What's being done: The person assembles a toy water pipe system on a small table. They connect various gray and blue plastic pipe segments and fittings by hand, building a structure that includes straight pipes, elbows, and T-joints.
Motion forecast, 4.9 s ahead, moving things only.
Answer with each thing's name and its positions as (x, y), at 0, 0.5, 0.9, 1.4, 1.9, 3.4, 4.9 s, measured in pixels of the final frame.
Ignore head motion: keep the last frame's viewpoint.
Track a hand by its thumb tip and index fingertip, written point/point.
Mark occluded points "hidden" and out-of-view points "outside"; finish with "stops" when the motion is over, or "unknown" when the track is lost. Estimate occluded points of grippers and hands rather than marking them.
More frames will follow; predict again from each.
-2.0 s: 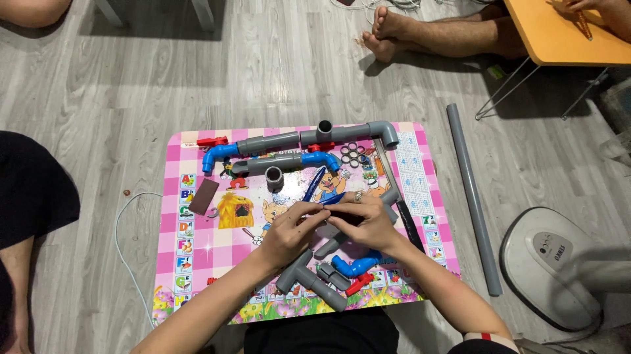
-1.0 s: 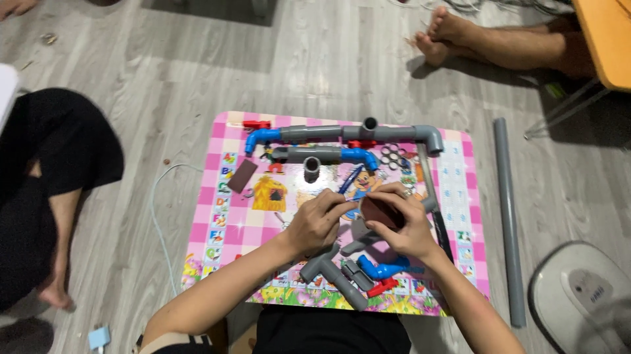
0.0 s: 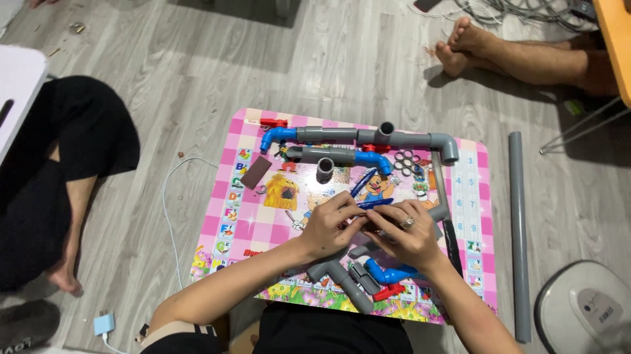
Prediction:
folded brown sandpaper: (376, 222) (376, 220) (374, 223) (372, 228) (376, 222) (388, 222) (397, 232)
left hand: (366, 218)/(367, 215) (367, 217)/(367, 214) (368, 220)/(364, 220) (365, 222)/(361, 221) (366, 230)/(369, 210) (363, 220)/(377, 204) (367, 236)/(378, 220)
right hand: (367, 227)/(366, 210) (366, 221)/(366, 208) (364, 225)/(364, 210) (365, 227)/(360, 217) (377, 224)/(370, 214) (381, 215)/(376, 215) (376, 221)/(374, 220)

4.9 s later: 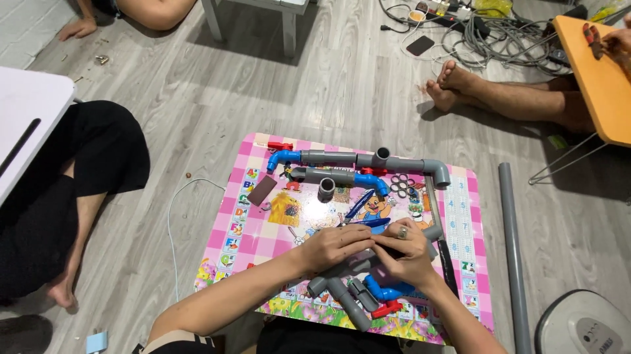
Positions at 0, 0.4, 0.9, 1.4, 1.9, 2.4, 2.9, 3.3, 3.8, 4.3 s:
left hand: (364, 254)/(374, 239) (366, 251)/(376, 237) (364, 254)/(373, 237) (370, 247)/(377, 238) (372, 242)/(377, 236) (371, 238)/(380, 233) (371, 241)/(380, 232) (360, 252)/(370, 249) (356, 254)/(361, 244) (353, 248)/(358, 235)
right hand: (372, 240)/(369, 239) (375, 242)/(373, 237) (373, 241)/(372, 235) (375, 242)/(374, 237) (376, 237)/(375, 235) (377, 235)/(376, 232) (378, 237)/(377, 234) (376, 253)/(376, 241) (376, 258)/(375, 242) (381, 250)/(392, 225)

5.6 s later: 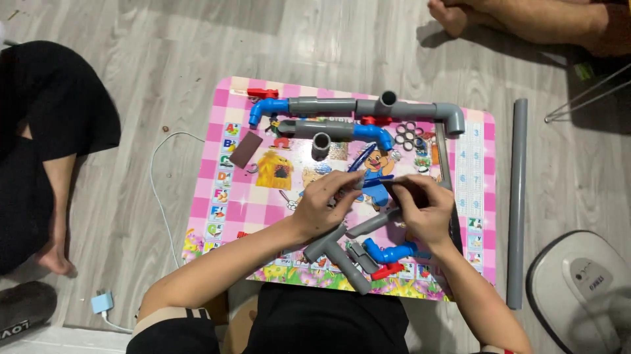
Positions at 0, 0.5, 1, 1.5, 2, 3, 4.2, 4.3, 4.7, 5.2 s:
folded brown sandpaper: (406, 193) (386, 208) (393, 190) (393, 187) (374, 179) (378, 181) (366, 185) (369, 185) (371, 180) (376, 173)
small gray plastic piece: (359, 184) (359, 178) (362, 183) (359, 180) (355, 184) (359, 187) (354, 185) (356, 187) (365, 196) (369, 199)
left hand: (362, 192)/(365, 173) (359, 184)/(362, 163) (359, 185)/(366, 181) (358, 184)/(358, 174) (351, 181)/(340, 187) (353, 186)/(342, 184) (351, 182)/(343, 179) (352, 186)/(347, 185) (360, 198)/(355, 194) (361, 199)/(358, 202)
right hand: (396, 186)/(397, 181) (369, 212)/(388, 196) (395, 193)/(397, 180) (394, 188)/(389, 177) (382, 192)/(370, 189) (379, 190)/(366, 172) (377, 207)/(360, 185) (378, 200)/(362, 176) (382, 195)/(366, 170) (389, 188)/(374, 163)

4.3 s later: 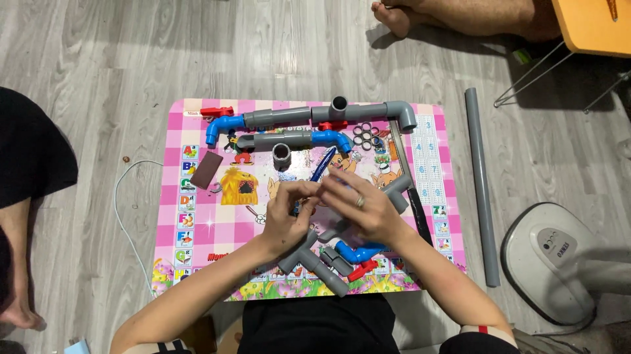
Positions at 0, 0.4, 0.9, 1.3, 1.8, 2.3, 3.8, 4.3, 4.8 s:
folded brown sandpaper: (330, 195) (332, 189) (337, 181) (337, 190) (338, 191) (327, 196) (336, 187) (332, 193) (345, 196)
small gray plastic piece: (321, 197) (331, 205) (335, 207) (332, 203) (320, 189) (319, 188) (326, 196) (320, 191) (314, 188)
left hand: (317, 197)/(312, 197) (326, 207)/(320, 205) (328, 208)/(324, 212) (327, 205)/(323, 205) (319, 192)/(318, 187) (318, 190)/(308, 180) (325, 199)/(313, 198) (319, 194)/(312, 186) (317, 192)/(311, 177)
right hand: (341, 208)/(323, 186) (345, 203)/(326, 180) (352, 194)/(333, 172) (349, 201)/(328, 178) (352, 202)/(329, 179) (340, 207)/(319, 190) (343, 209)/(328, 180) (348, 221)/(324, 187) (350, 210)/(331, 178)

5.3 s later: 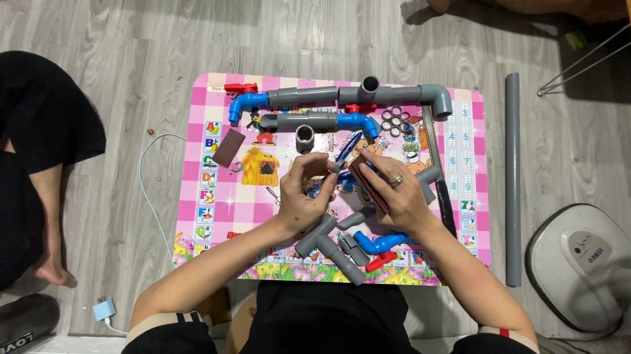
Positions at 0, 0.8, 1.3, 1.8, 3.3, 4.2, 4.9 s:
small gray plastic piece: (334, 166) (338, 169) (346, 167) (349, 177) (352, 172) (356, 179) hidden
left hand: (334, 174)/(327, 154) (332, 172)/(339, 165) (340, 173)/(348, 160) (348, 179)/(351, 171) (343, 176)/(355, 165) (352, 188)/(358, 177) (355, 190)/(359, 180)
right hand: (370, 195)/(356, 161) (371, 196)/(357, 165) (375, 184)/(364, 175) (370, 185)/(366, 177) (375, 182)/(366, 169) (367, 182)/(359, 182) (359, 189)/(356, 180)

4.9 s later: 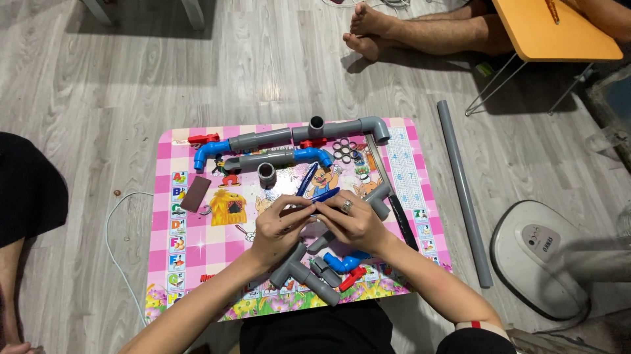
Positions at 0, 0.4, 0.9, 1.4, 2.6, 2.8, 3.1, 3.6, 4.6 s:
folded brown sandpaper: (325, 216) (337, 220) (341, 221) (345, 215) (348, 212) (345, 214) (342, 216) (339, 220) (347, 225)
left hand: (316, 214)/(317, 204) (321, 220)/(322, 213) (326, 218)/(327, 214) (323, 215)/(328, 209) (325, 213)/(336, 210) (321, 212)/(328, 207) (318, 217)/(323, 214) (313, 219)/(319, 213) (306, 252)/(309, 246)
right hand: (319, 212)/(315, 204) (321, 213)/(320, 215) (324, 214)/(323, 217) (327, 217)/(328, 210) (328, 227)/(328, 208) (330, 224)/(328, 202) (326, 222)/(325, 214) (323, 230)/(320, 209) (332, 231)/(333, 227)

